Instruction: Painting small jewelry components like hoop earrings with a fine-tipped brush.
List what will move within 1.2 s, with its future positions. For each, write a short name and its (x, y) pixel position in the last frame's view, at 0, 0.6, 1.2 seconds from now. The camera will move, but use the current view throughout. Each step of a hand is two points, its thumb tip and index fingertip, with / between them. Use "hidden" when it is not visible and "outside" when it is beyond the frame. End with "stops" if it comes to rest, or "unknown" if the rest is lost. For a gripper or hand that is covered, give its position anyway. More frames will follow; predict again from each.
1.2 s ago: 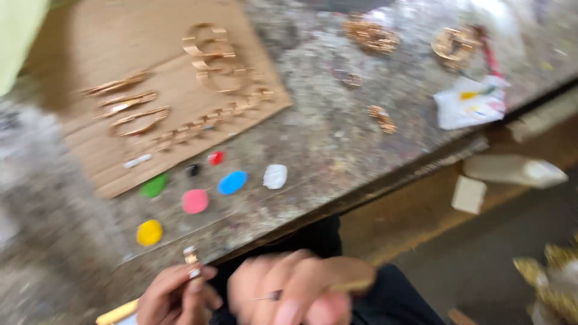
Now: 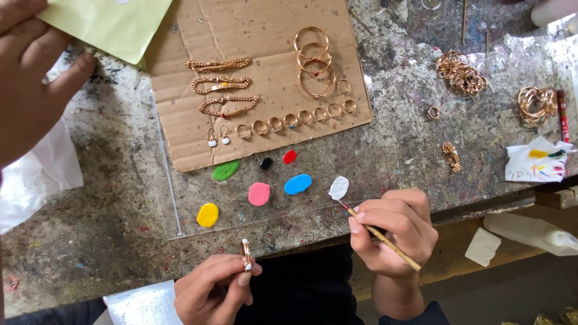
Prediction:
thin wooden paintbrush: (381, 237) (382, 247) (395, 247)
small gold hoop with white accents: (246, 255) (241, 258) (237, 263)
left hand: (243, 272)/(247, 262) (238, 276)/(241, 267) (236, 282)/(240, 277)
right hand: (357, 216)/(361, 218) (358, 226)/(368, 226) (373, 235)/(391, 234)

